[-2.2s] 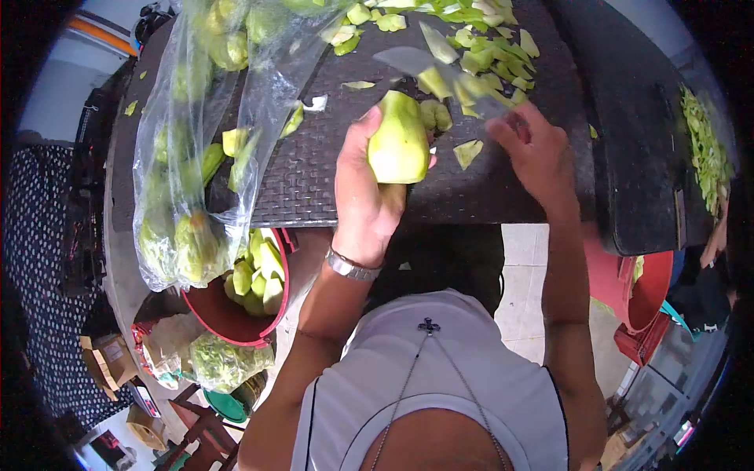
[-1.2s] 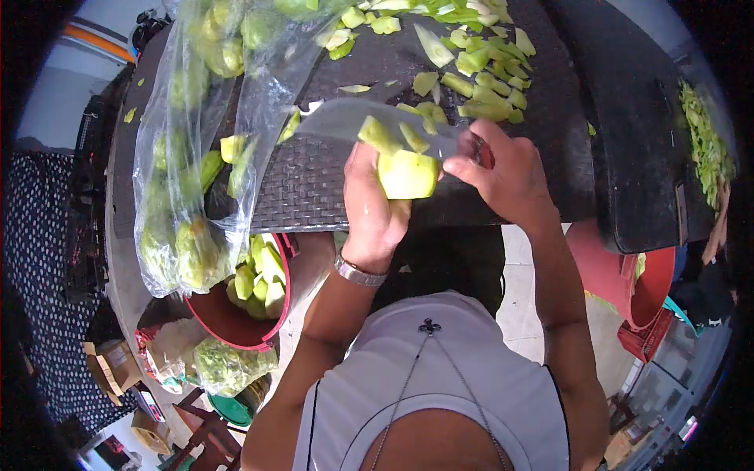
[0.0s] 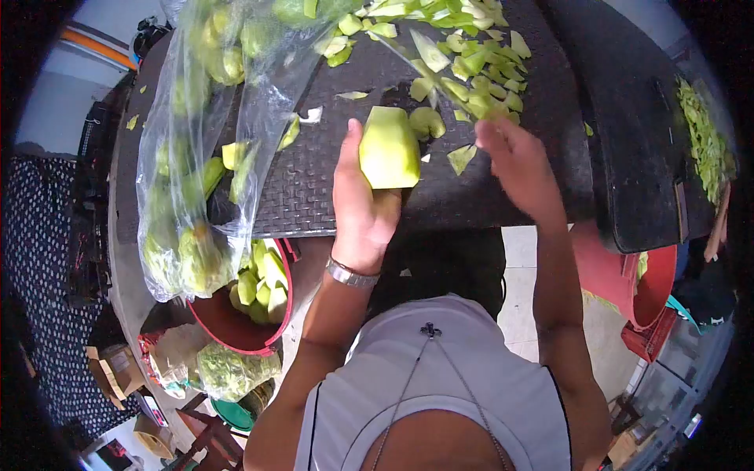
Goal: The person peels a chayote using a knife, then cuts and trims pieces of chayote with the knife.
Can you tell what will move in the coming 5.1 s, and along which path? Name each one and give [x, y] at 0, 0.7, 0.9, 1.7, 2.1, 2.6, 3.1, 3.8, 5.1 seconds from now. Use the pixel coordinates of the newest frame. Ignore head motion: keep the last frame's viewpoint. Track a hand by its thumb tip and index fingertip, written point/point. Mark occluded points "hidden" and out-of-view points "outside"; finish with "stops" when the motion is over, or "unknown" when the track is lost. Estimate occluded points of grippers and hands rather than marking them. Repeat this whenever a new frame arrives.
large knife with red-brown handle: [445, 91] [388, 197] [422, 129] [387, 174] [447, 93] [382, 184] [383, 191] [382, 188] [464, 79]
peeled chayote: [389, 148] [398, 142] [390, 152] [402, 134] [375, 142] [393, 137] [387, 137] [392, 139] [386, 152]
left hand: [346, 123]/[384, 117] [362, 123]/[404, 125] [351, 126]/[384, 115] [377, 158]/[375, 120] [331, 120]/[375, 111] [360, 116]/[407, 120] [349, 123]/[387, 112] [357, 126]/[401, 126] [343, 126]/[392, 114]
right hand: [471, 129]/[489, 146] [407, 229]/[449, 184] [443, 168]/[477, 154] [426, 201]/[458, 170] [478, 115]/[502, 125] [406, 222]/[444, 165] [411, 214]/[444, 171] [409, 224]/[441, 169] [484, 117]/[501, 122]

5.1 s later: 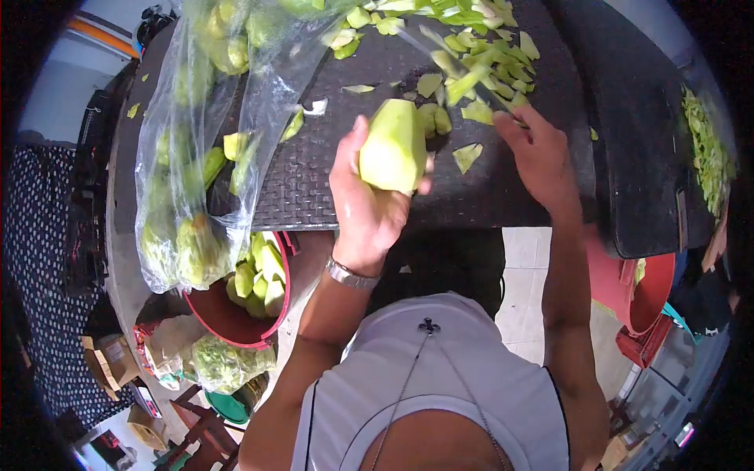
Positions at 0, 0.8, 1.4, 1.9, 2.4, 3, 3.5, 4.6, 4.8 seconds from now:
large knife with red-brown handle: [474, 78] [434, 153] [422, 142] [418, 155] [416, 145] [418, 156] [423, 153] [444, 146] [449, 144]
peeled chayote: [392, 147] [399, 140] [406, 143] [406, 151] [405, 155] [417, 168] [423, 160] [461, 162] [461, 159]
peeled chayote half: hidden hidden hidden hidden hidden [421, 149] [422, 138] [494, 138] [497, 145]
left hand: [350, 119]/[400, 110] [359, 107]/[401, 105] [366, 114]/[394, 107] [360, 118]/[391, 110] [358, 129]/[386, 115] [381, 193]/[400, 127] [418, 195]/[414, 122] [489, 173]/[481, 118] [487, 165]/[474, 117]
right hand: [493, 117]/[508, 123] [455, 185]/[445, 146] [446, 189]/[437, 149] [438, 192]/[433, 152] [434, 184]/[425, 161] [466, 183]/[441, 160] [460, 160]/[455, 146] [480, 174]/[496, 150] [479, 169]/[486, 155]

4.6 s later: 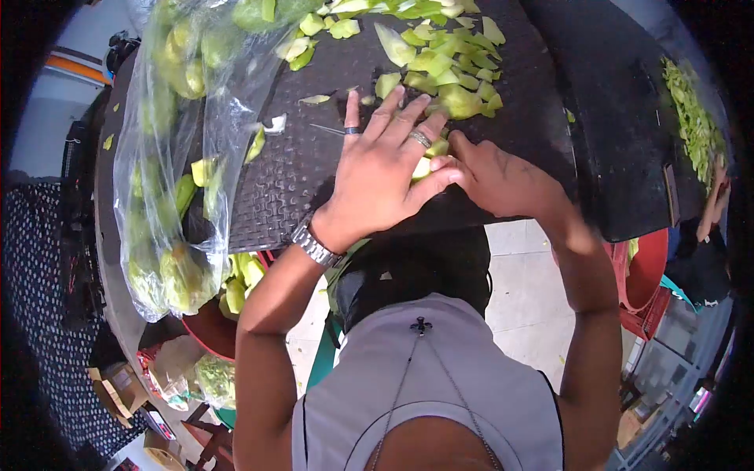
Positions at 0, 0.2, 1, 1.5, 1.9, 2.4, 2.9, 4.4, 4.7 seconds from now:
large knife with red-brown handle: [406, 148] [411, 147] [419, 146] [478, 113] [368, 141] [361, 124] [415, 106] [393, 135] [383, 151]
peeled chayote: [422, 166] [422, 162] [385, 170] [373, 148] [359, 111] [354, 137] [328, 124] [373, 150] [360, 145]
peeled chayote half: [437, 147] [437, 147] [443, 122] stops
left hand: [453, 174]/[439, 116] [451, 166]/[432, 116] [389, 185]/[336, 141] [375, 138]/[382, 119] [308, 102]/[333, 86] [313, 110]/[328, 96] [288, 96]/[334, 86] [330, 107]/[377, 100] [321, 107]/[372, 102]
right hand: [447, 173]/[463, 146] [443, 170]/[452, 153] [451, 169]/[451, 192] [476, 155]/[461, 144] [398, 179]/[419, 122] [391, 161]/[433, 145] [426, 114]/[404, 141] [403, 178]/[395, 183] [396, 178]/[390, 189]

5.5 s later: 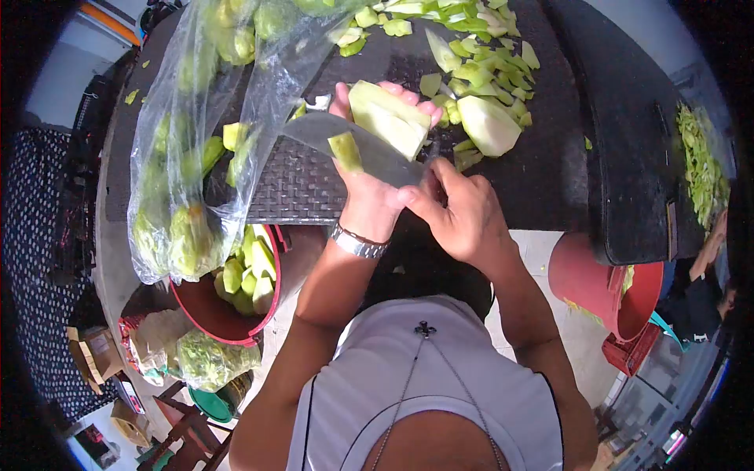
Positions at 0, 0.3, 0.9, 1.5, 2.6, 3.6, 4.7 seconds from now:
large knife with red-brown handle: [375, 157] [371, 159] [393, 137] [437, 118] [419, 147] [434, 146] [408, 157]
peeled chayote: [389, 119] [388, 121] [410, 126] [361, 115] [376, 127] [396, 141] [383, 130]
left hand: [331, 96]/[390, 88] [326, 102]/[386, 92] [343, 106]/[403, 97] [332, 95]/[367, 83] [337, 88]/[381, 88] [363, 102]/[401, 101] [329, 101]/[383, 93]
right hand: [400, 199]/[434, 189] [399, 202]/[434, 191] [414, 184]/[442, 173] [460, 114]/[422, 178] [447, 170]/[440, 191] [440, 168]/[426, 179] [429, 189]/[440, 180]

